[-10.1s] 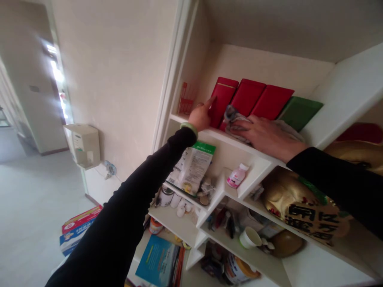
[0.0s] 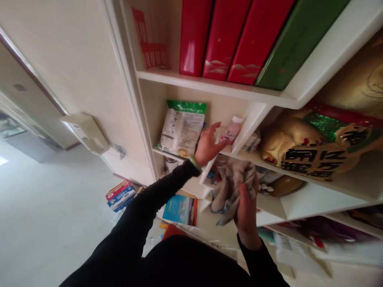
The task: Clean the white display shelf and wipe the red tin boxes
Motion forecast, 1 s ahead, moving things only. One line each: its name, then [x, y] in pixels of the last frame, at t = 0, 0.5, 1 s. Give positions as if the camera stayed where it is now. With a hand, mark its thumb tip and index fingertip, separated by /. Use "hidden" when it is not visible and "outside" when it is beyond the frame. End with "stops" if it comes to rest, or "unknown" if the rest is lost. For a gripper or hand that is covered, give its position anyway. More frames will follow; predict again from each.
grey cleaning cloth: [231, 188] [223, 179] [215, 170]
left hand: [229, 140]/[222, 125] [232, 140]/[224, 123] [211, 176]/[217, 157]

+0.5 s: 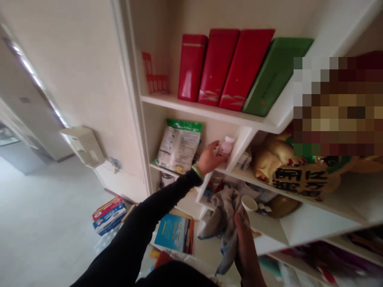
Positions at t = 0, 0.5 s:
grey cleaning cloth: [220, 198] [211, 188]
left hand: [228, 158]/[220, 142] [208, 194]/[213, 175]

